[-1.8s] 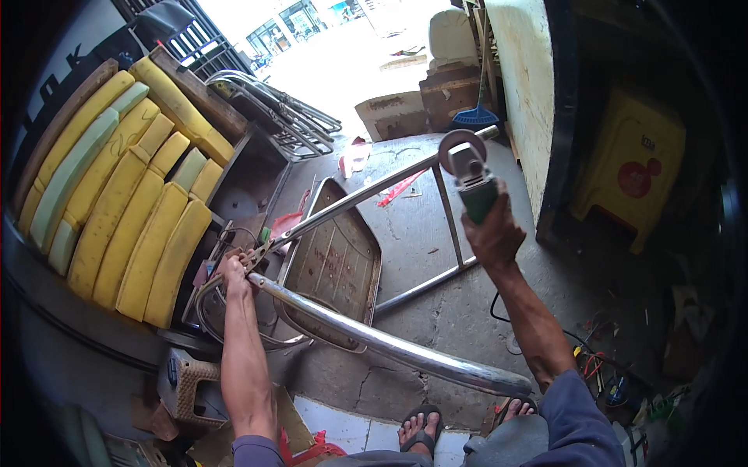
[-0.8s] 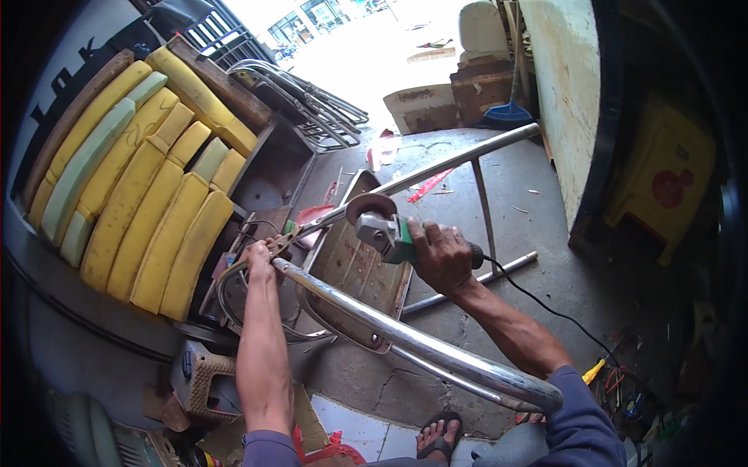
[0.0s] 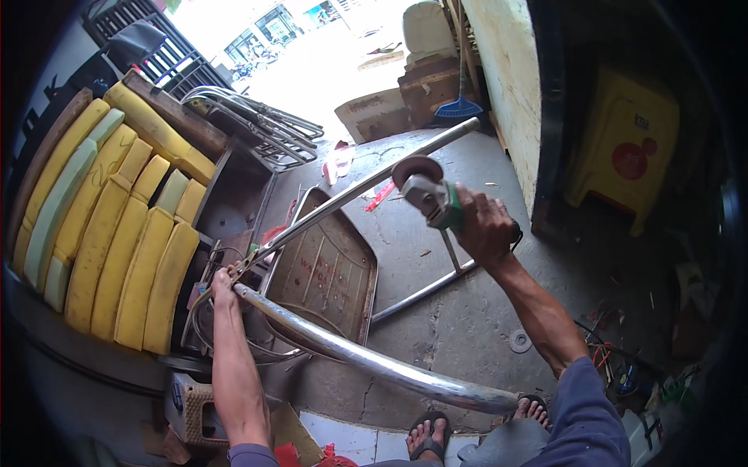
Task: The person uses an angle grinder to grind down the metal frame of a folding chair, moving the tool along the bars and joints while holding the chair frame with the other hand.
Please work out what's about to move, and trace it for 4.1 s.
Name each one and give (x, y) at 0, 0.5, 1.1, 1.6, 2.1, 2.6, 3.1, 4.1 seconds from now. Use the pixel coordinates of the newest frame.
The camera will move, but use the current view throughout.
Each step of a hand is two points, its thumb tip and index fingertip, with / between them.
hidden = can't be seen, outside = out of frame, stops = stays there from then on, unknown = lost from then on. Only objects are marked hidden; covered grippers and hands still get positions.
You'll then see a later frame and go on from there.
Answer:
green angle grinder: (446, 207) (446, 197) (478, 181) (490, 159) (475, 206) (504, 211) (519, 211) (475, 222)
metal folding chair frame: (325, 278) (303, 284) (315, 280) (320, 278) (318, 280) (319, 290) (323, 291) (330, 289)
left hand: (219, 268)/(222, 266) (210, 274)/(216, 272) (212, 277)/(219, 271) (218, 273)/(224, 268) (210, 281)/(215, 278) (211, 291)/(216, 291) (214, 305)/(222, 303) (221, 302)/(229, 299)
right hand: (453, 213)/(458, 184) (459, 212)/(478, 173) (472, 200)/(496, 166) (477, 185)/(504, 157) (463, 232)/(489, 212) (485, 229)/(505, 213) (506, 229)/(529, 208) (465, 268)/(505, 220)

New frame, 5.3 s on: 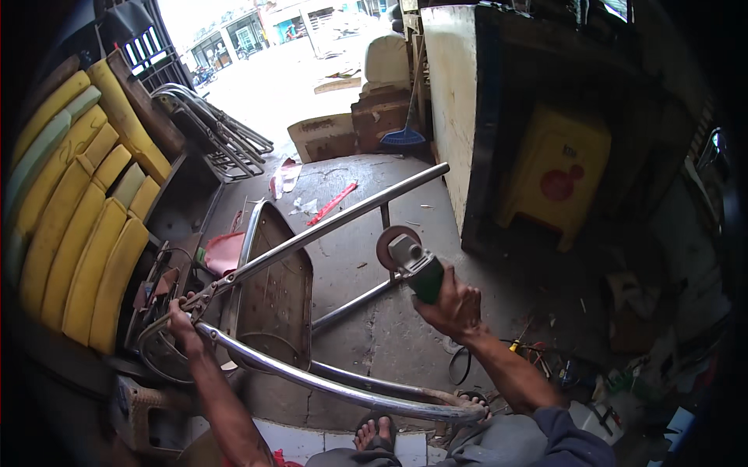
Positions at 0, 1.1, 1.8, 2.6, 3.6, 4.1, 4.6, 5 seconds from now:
green angle grinder: (424, 276) (426, 254) (433, 241) (395, 260) (396, 260) (402, 269) (408, 277) (418, 272)
right hand: (420, 297)/(442, 261) (414, 275)/(434, 250) (432, 249)/(429, 251) (406, 284)/(419, 240) (413, 276)/(413, 238) (414, 283)/(415, 248) (421, 289)/(420, 257) (425, 279)/(428, 252)

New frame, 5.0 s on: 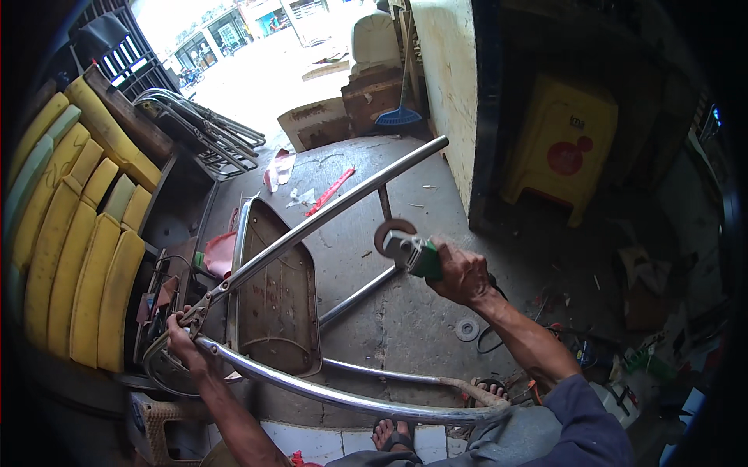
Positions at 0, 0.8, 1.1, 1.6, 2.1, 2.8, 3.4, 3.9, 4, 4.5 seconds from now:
green angle grinder: (425, 260) (448, 272) (434, 268) (432, 263) (434, 247) (474, 286) (502, 301) (523, 307) (527, 308) (540, 316)
metal folding chair frame: (277, 292) (275, 295) (270, 296) (265, 298) (265, 299) (276, 280) (292, 272) (301, 252) (302, 253) (304, 260)
left hand: (170, 313)/(177, 311) (164, 301)/(170, 300) (159, 303)/(164, 302) (159, 295)/(164, 294) (162, 287)/(166, 287) (178, 260)/(188, 261) (219, 297)/(234, 306) (189, 167)/(199, 165) (187, 160)/(198, 161) (188, 151)/(204, 151)
right hand: (433, 268)/(435, 238) (437, 289)/(458, 267) (423, 284)/(442, 261) (423, 280)/(434, 264) (430, 261)/(439, 253) (468, 293)/(469, 286) (493, 308)/(496, 301) (515, 319)/(517, 306) (519, 319)/(521, 306) (532, 327)/(533, 305)

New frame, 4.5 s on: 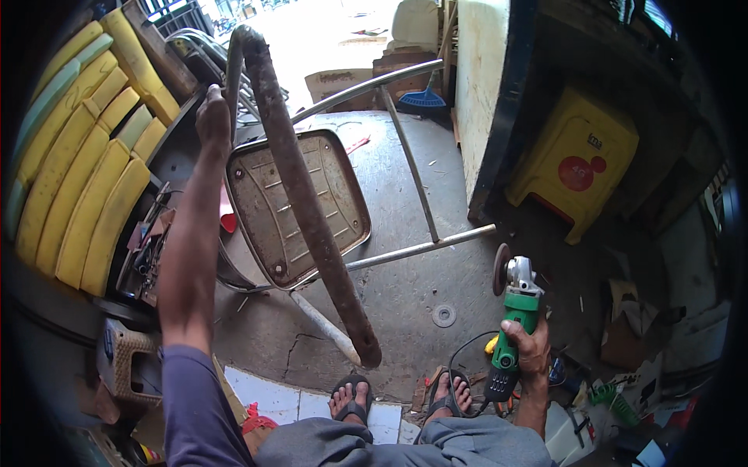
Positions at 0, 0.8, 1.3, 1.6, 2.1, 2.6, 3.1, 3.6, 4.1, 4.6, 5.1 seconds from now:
green angle grinder: (519, 314) (508, 321) (490, 330) (526, 323) (644, 326) (580, 310) (614, 313) (591, 327) (443, 242) (414, 265) (440, 272)
metal folding chair frame: (302, 208) (329, 240) (316, 243) (321, 237) (303, 249) (263, 252) (287, 258) (347, 224) (284, 237) (320, 227) (325, 225)
left hand: (214, 85)/(230, 88) (237, 156)/(274, 211) (300, 211)/(294, 253) (293, 254)/(289, 280) (215, 291)/(203, 291) (156, 231)/(154, 234) (168, 180)/(167, 187) (216, 109)/(224, 108) (237, 276)/(232, 265) (279, 303)/(290, 304) (273, 301)/(283, 301)
right hand: (509, 322)/(515, 303) (497, 334)/(506, 312) (478, 351)/(490, 313) (513, 349)/(524, 308) (630, 345)/(645, 311) (567, 328)/(579, 297) (603, 329)/(614, 305) (575, 347)/(596, 306) (469, 261)/(453, 219) (441, 273)/(422, 242) (467, 288)/(455, 253)

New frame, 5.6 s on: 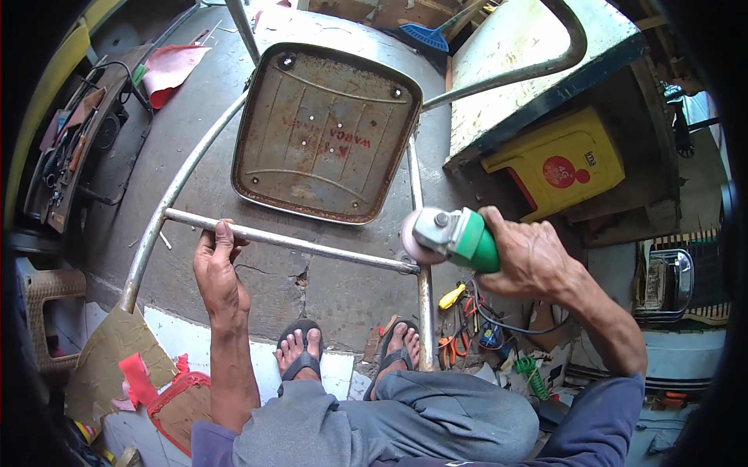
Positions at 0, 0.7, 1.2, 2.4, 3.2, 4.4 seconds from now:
green angle grinder: (472, 242) (474, 288) (463, 340) (401, 320) (459, 304) (494, 332)
metal folding chair frame: (327, 133) (310, 141) (305, 146) (315, 143) (319, 141) (342, 137)
left hand: (220, 221)/(232, 223) (224, 216)/(237, 219) (234, 216)/(245, 216) (229, 215)/(240, 218) (223, 215)/(235, 218) (209, 215)/(216, 216)
right hand: (490, 269)/(492, 222) (502, 322)/(500, 262) (509, 354)/(490, 308) (448, 310)/(439, 293) (500, 327)/(479, 286) (498, 352)/(494, 308)

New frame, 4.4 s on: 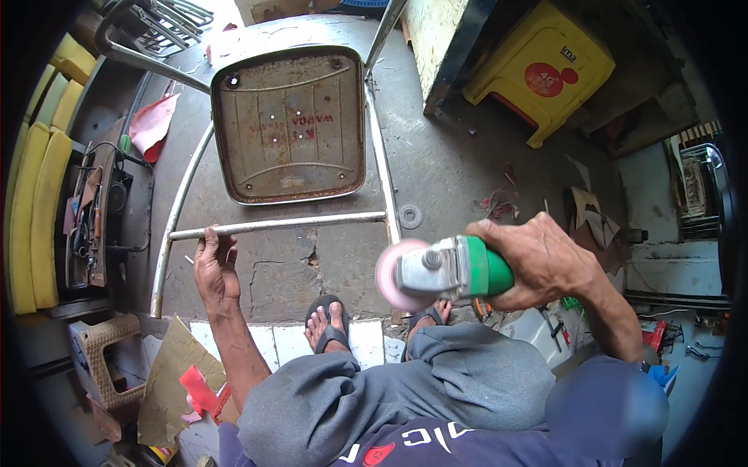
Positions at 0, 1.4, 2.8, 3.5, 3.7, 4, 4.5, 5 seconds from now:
green angle grinder: (479, 267) (402, 225) (431, 176) (397, 218) (397, 244) (407, 200) (210, 226) (320, 191)
metal folding chair frame: (290, 125) (267, 135) (259, 140) (255, 141) (254, 139) (250, 144) (204, 148) (212, 161)
left hand: (205, 229)/(214, 228) (217, 226)/(226, 225) (217, 225)/(227, 225) (218, 227)/(229, 227) (215, 230)/(227, 229) (180, 271)/(182, 260) (173, 310)/(165, 295) (169, 314)/(166, 300)
right hand: (491, 290)/(471, 239) (442, 249)/(431, 188) (473, 202)/(454, 140) (443, 236)/(425, 179) (442, 250)/(417, 197) (441, 224)/(413, 170) (241, 230)/(217, 199) (344, 220)/(322, 159)

